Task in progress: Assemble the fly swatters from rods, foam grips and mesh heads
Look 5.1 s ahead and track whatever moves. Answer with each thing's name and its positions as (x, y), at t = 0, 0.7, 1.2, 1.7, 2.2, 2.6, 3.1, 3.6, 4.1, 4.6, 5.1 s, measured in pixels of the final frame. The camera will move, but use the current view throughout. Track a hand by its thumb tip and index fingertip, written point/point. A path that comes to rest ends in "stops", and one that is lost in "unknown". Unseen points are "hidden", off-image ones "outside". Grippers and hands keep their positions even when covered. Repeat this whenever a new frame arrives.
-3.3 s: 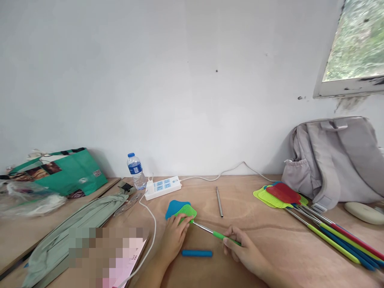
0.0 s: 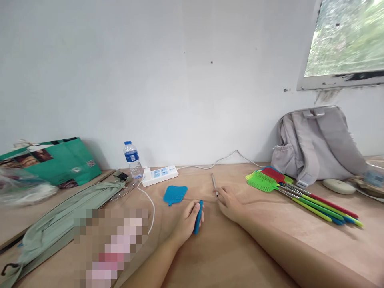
blue foam grip: (199, 217) (207, 216) (206, 215) (209, 216) (215, 216) (215, 213) (208, 215) (216, 219) (227, 215) stops
silver metal rod: (215, 185) (212, 184) (218, 178) (217, 187) (215, 196) (218, 195) (198, 200) (194, 212) (205, 205) stops
blue mesh swatter head: (175, 194) (175, 194) (175, 194) (175, 194) (175, 194) (178, 193) (179, 193) (172, 181) (173, 190) stops
left hand: (201, 202)/(204, 210) (211, 218)/(206, 212) (211, 217)/(205, 213) (214, 221)/(210, 214) (215, 218)/(213, 210) (178, 201)/(176, 192) (179, 202)/(175, 198) (174, 190)/(176, 195) (185, 194)/(182, 197) (187, 195)/(184, 200) (191, 197)/(188, 204)
right hand: (221, 203)/(213, 197) (216, 185)/(215, 190) (209, 195)/(211, 191) (217, 178)/(215, 177) (215, 184)/(213, 191) (221, 188)/(216, 196) (206, 211)/(209, 220) (212, 225)/(212, 224) (222, 220)/(219, 217) (221, 219)/(218, 217) (222, 215)/(221, 220)

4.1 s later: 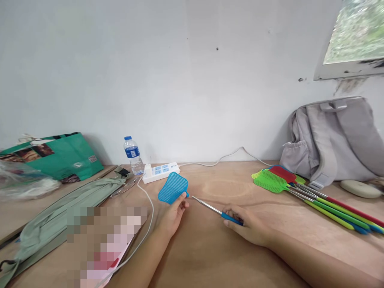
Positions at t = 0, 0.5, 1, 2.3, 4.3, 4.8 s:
blue foam grip: (232, 219) (231, 219) (233, 217) (258, 216) (349, 213) (349, 213)
silver metal rod: (208, 206) (207, 206) (209, 206) (233, 216) (309, 190) (309, 190)
blue mesh swatter head: (173, 189) (175, 189) (174, 189) (198, 218) (279, 173) (279, 173)
left hand: (186, 194)/(183, 196) (188, 195)/(185, 199) (192, 197)/(189, 204) (207, 214)/(202, 207) (204, 214)/(203, 215) (230, 253)/(228, 257)
right hand: (225, 222)/(222, 219) (225, 221)/(221, 218) (226, 217)/(224, 222) (249, 218)/(245, 217) (281, 208)/(277, 207) (240, 261)/(241, 265)

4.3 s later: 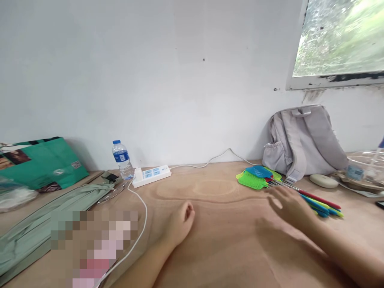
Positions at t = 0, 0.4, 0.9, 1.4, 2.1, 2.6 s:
blue foam grip: (312, 202) (312, 202) (312, 202) (305, 196) (247, 213) (198, 207)
silver metal rod: (284, 185) (284, 185) (284, 185) (283, 184) (229, 191) (188, 193)
blue mesh swatter head: (259, 171) (259, 171) (259, 171) (259, 171) (206, 163) (171, 173)
left hand: (195, 212)/(194, 214) (219, 246)/(217, 250) (208, 228)/(204, 237) (203, 224)/(200, 233) (207, 212)/(210, 205) (185, 185)/(187, 190)
right hand: (263, 201)/(259, 201) (227, 253)/(229, 256) (240, 222)/(243, 226) (292, 192)/(293, 192) (240, 208)/(234, 208) (192, 200)/(194, 205)

